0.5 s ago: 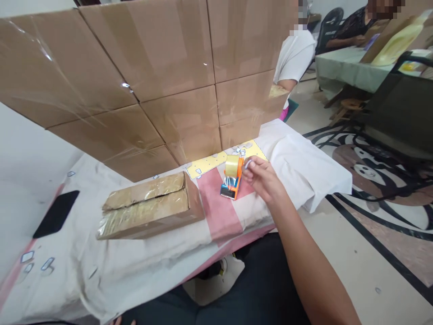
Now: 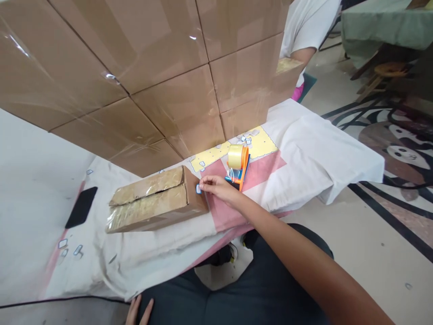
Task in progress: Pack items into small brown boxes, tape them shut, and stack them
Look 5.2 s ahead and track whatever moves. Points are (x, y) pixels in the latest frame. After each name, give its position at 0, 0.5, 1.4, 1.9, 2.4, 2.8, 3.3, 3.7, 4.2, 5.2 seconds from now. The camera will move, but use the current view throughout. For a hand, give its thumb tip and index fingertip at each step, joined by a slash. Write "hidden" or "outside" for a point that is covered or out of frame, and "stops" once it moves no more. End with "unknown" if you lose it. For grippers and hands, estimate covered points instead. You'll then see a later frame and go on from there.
small brown cardboard box: (157, 200) (157, 200) (138, 210) (153, 188) (141, 202) (136, 200) (265, 96) (317, 112) (310, 102) (310, 102)
small white and blue label: (198, 189) (198, 193) (186, 201) (180, 206) (172, 212) (166, 217) (223, 184) (283, 149) (357, 106) hidden
right hand: (197, 187)/(201, 188) (195, 191)/(200, 192) (185, 200)/(187, 202) (178, 211)/(179, 190) (178, 211)/(182, 194) (173, 209)/(176, 197) (310, 134)/(320, 120) (353, 135)/(378, 129) (358, 136)/(358, 137) (84, 151)/(87, 149)

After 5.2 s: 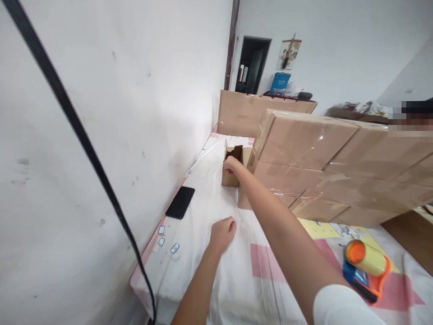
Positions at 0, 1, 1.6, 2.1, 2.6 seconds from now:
small brown cardboard box: (234, 166) (293, 252) (282, 248) (273, 245) (328, 270)
pink and white soft packet: hidden hidden hidden (208, 158) (313, 251)
left hand: (233, 225)/(235, 229) (244, 160)/(242, 160) unknown
right hand: (223, 168)/(223, 167) (330, 276)/(338, 260) unknown

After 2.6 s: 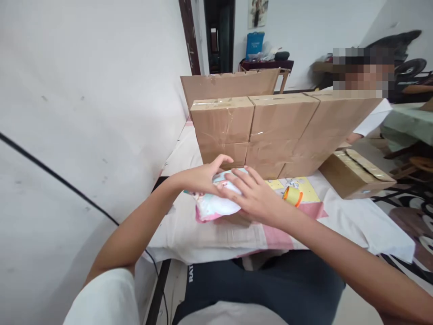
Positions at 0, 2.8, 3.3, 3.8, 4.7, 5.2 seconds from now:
small brown cardboard box: (233, 215) (233, 215) (233, 215) (233, 215) (231, 201) (235, 204)
pink and white soft packet: (218, 197) (230, 204) stops

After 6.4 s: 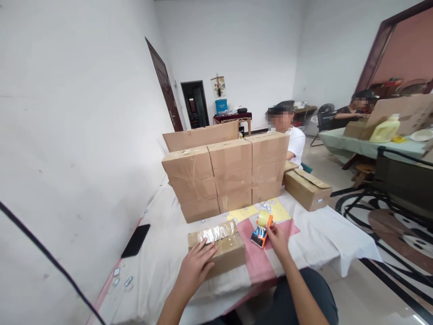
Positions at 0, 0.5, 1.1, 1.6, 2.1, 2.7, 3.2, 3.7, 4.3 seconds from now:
orange and blue tape dispenser: (262, 229) (267, 237) (264, 249) (273, 259) (273, 261) (273, 262) (273, 262) (282, 262) (263, 231)
strip of clear tape: hidden hidden hidden hidden (269, 301) (265, 301) (269, 309) (256, 304) (242, 284)
left hand: (210, 260)/(218, 247) (212, 261)/(218, 245) (219, 277)/(224, 266) (270, 278)/(271, 283) (268, 292)/(272, 297) (269, 298)/(269, 297) (273, 304)/(270, 301) (263, 304)/(261, 314) (246, 289)/(245, 279)
right hand: (265, 225)/(266, 228) (271, 230)/(270, 230) (269, 244)/(265, 240) (285, 255)/(277, 259) unknown

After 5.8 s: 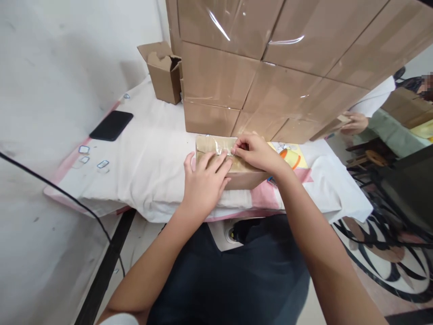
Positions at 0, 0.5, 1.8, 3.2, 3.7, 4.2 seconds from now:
small brown cardboard box: (231, 163) (237, 159) (243, 156) (243, 157) (245, 157) (241, 157)
small white and blue label: hidden hidden (299, 153) (308, 153) (311, 154) (321, 148)
left hand: (227, 176)/(235, 160) (237, 178)/(239, 157) (235, 175)/(245, 152) (232, 176)/(244, 154) (233, 176)/(246, 154) (228, 175)/(242, 155)
right hand: (233, 149)/(240, 150) (298, 138)/(302, 142) (306, 153)/(305, 150) (308, 152)/(306, 159) (311, 154)/(309, 160) (325, 146)/(313, 153)

